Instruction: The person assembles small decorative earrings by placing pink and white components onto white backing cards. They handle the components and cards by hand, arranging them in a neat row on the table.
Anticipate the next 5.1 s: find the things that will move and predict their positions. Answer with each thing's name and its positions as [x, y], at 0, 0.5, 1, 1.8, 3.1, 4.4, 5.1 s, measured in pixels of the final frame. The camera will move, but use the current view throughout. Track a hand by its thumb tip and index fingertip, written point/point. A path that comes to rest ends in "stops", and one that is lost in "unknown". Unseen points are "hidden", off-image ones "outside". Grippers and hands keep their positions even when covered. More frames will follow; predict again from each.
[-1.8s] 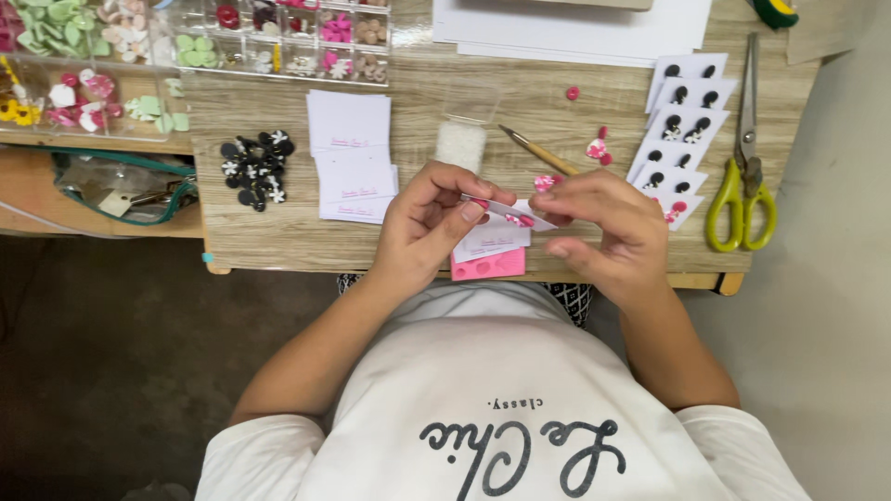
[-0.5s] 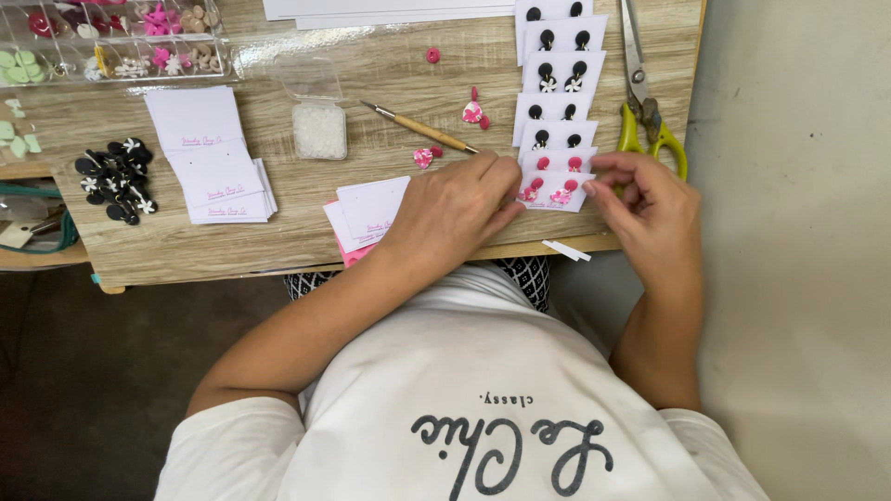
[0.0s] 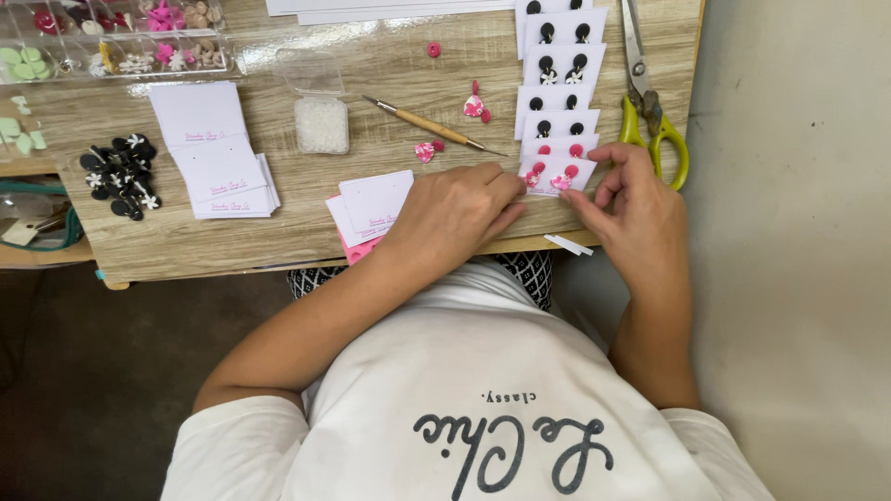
pink and white dangle earring: [427, 150] [427, 150] [444, 172] [481, 163] [392, 196] [380, 177] [456, 157]
pink and white dangle earring: [473, 103] [473, 103] [473, 103] hidden [375, 202] [338, 188] [384, 160]
left hand: [520, 207]/[507, 200] [396, 201]/[392, 191] [401, 156]/[400, 150] [475, 98]/[483, 102] [342, 200]/[348, 180] [290, 199]/[292, 187] [407, 154]/[404, 151]
right hand: [566, 191]/[598, 160] [478, 179]/[471, 165] [451, 169]/[451, 165] [492, 158]/[490, 160] [390, 187]/[375, 179] [371, 175]/[366, 163] [451, 157]/[446, 143]

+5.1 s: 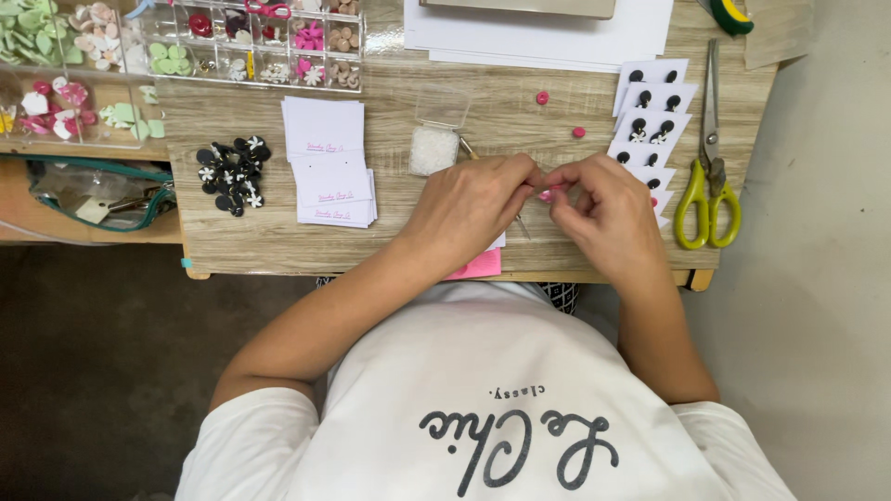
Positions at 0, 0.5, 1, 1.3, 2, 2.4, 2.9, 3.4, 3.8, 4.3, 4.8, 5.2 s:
white backing card: [497, 238] [497, 238] [474, 223] [471, 226] [468, 219] [470, 225] [471, 226] [476, 234] [475, 237] [454, 236] stops
pink and white dangle earring: [547, 193] [533, 178] [533, 172] [533, 172] [533, 172] [533, 172] [533, 172] [533, 172] [533, 172] [533, 172] hidden hidden
pink and white dangle earring: [486, 189] [519, 175] [515, 171] [515, 171] [515, 171] [515, 171] [515, 171] [515, 171] [515, 171] [515, 171] hidden hidden
left hand: [526, 190]/[525, 188] [509, 174]/[514, 170] [452, 245]/[454, 203] [447, 250]/[445, 211] [450, 255]/[439, 236] [444, 261]/[436, 243] [446, 262]/[433, 249] [444, 263]/[437, 251] [444, 269]/[439, 260] [418, 272]/[410, 256] [157, 233]/[160, 218] [22, 197]/[26, 184]
right hand: [553, 195]/[551, 183] [551, 184]/[546, 166] [491, 243]/[491, 202] [483, 255]/[475, 219] [478, 252]/[472, 238] [473, 262]/[466, 230] [463, 262]/[464, 222] [466, 268]/[464, 225] [474, 264]/[469, 220] [452, 256]/[446, 226] [247, 211]/[232, 182] [148, 167]/[129, 144]

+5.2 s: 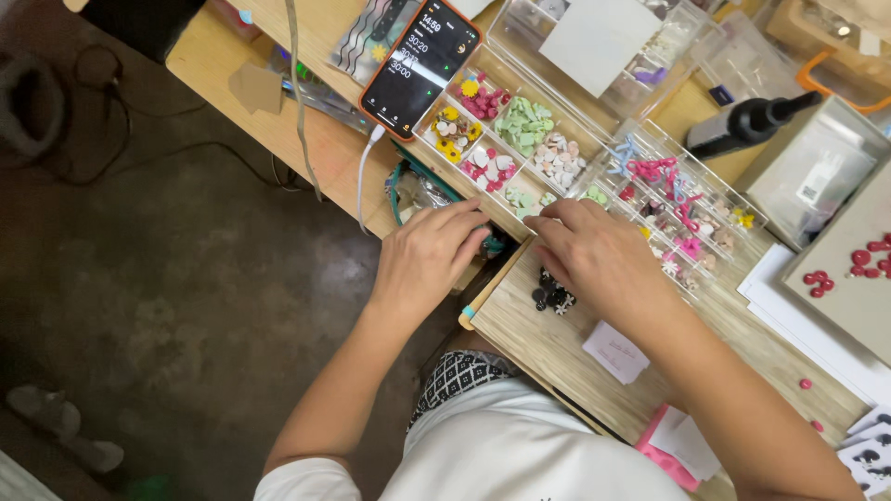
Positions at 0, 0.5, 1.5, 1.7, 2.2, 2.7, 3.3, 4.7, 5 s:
left hand: [483, 230]/[484, 221] [480, 210]/[484, 201] [468, 192]/[469, 175] [468, 192]/[469, 175] [467, 190]/[468, 176] [470, 196]/[468, 179] [629, 356]/[637, 344] [678, 446]/[706, 427] [677, 451]/[706, 436]
right hand: [540, 252]/[538, 229] [534, 230]/[530, 214] [526, 179]/[502, 158] [513, 181]/[492, 161] [524, 180]/[508, 159] [540, 209]/[521, 178] [680, 348]/[679, 318] [694, 473]/[717, 438] [692, 469]/[721, 443]

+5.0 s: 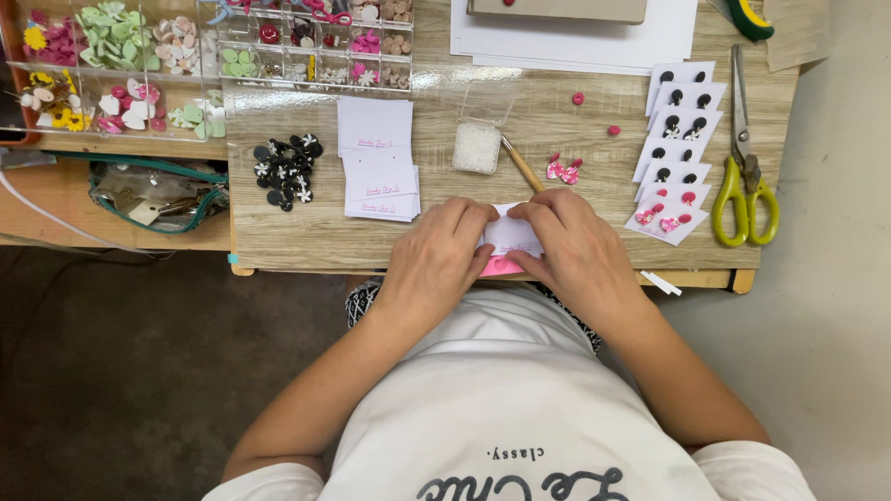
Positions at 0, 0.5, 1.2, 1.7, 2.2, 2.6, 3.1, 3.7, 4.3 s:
white backing card: [510, 231] [515, 238] [526, 235] [524, 216] [521, 179] [571, 166] [553, 175] [521, 205] [451, 210]
pink and white dangle earring: [571, 173] [571, 173] [571, 173] [573, 173] [585, 175] [554, 194] [542, 196] [524, 204] [441, 212]
left hand: [486, 249]/[490, 218] [494, 246]/[497, 230] [505, 227]/[499, 223] [502, 201]/[496, 198] [497, 177]/[494, 171] [533, 169]/[546, 154] [531, 177]/[551, 152] [525, 208]/[529, 184] [439, 214]/[434, 196]
right hand: [518, 255]/[518, 214] [524, 240]/[534, 229] [540, 239]/[543, 231] [588, 169]/[586, 153] [603, 168]/[603, 162] [575, 183]/[575, 175] [564, 182]/[564, 174] [535, 197]/[544, 188] [481, 148]/[483, 143]

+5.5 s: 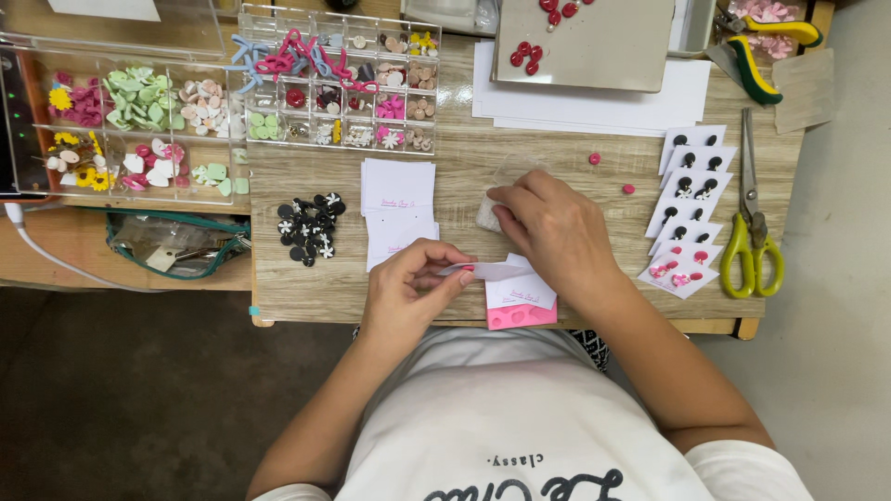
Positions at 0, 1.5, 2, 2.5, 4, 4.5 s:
white backing card: [486, 270] [482, 293] [477, 298] [484, 299] [530, 317] [539, 328]
pink and white dangle earring: [468, 269] [470, 290] [464, 293] [463, 292] hidden hidden
left hand: [470, 274]/[463, 262] [470, 296]/[463, 283] [466, 297]/[460, 285] [469, 298]/[460, 281] [517, 316]/[510, 306] [519, 325]/[514, 314]
right hand: [500, 208]/[501, 202] [497, 220]/[506, 216] [504, 224]/[503, 218] [518, 227]/[519, 221] [526, 262]/[527, 256] [537, 299]/[537, 295]

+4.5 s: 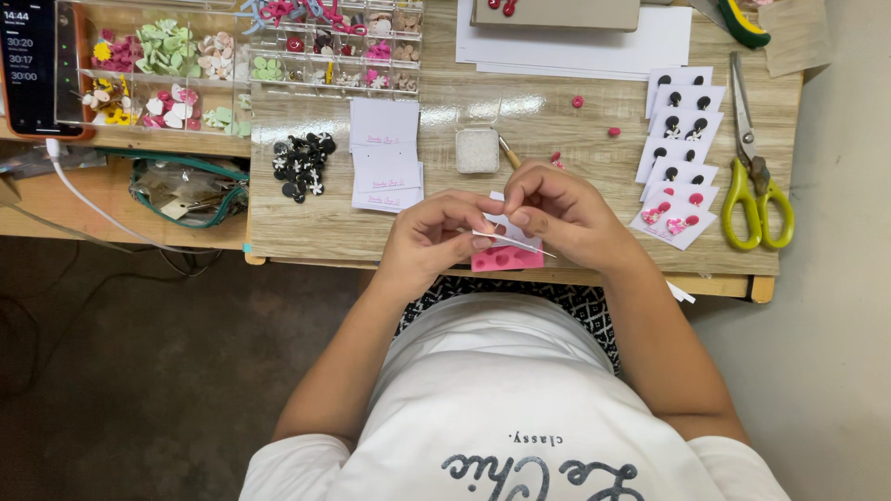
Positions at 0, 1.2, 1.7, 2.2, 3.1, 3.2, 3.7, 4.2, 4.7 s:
white backing card: [512, 242] [501, 251] [492, 248] [488, 221] [477, 208] [484, 212] [471, 220] [419, 219] [427, 223]
pink and white dangle earring: hidden hidden hidden [468, 222] [458, 205] [463, 208] [455, 220] [401, 218] [409, 221]
pink and white dangle earring: [557, 161] [557, 161] [557, 161] [558, 167] [538, 209] [517, 222] [489, 212] [428, 213] [435, 219]
left hand: [492, 238]/[487, 229] [476, 236]/[469, 221] [472, 230]/[464, 218] [463, 215]/[455, 210] [477, 206]/[480, 180] [486, 210]/[488, 183] [484, 221]/[481, 187] [436, 212]/[431, 197] [445, 216]/[440, 199]
right hand: [510, 214]/[512, 213] [487, 228]/[488, 227] [476, 223]/[477, 224] [564, 156]/[557, 145] [540, 205]/[539, 202] [524, 218]/[523, 213] [495, 206]/[505, 189] [478, 155]/[479, 150] [477, 154]/[483, 150]

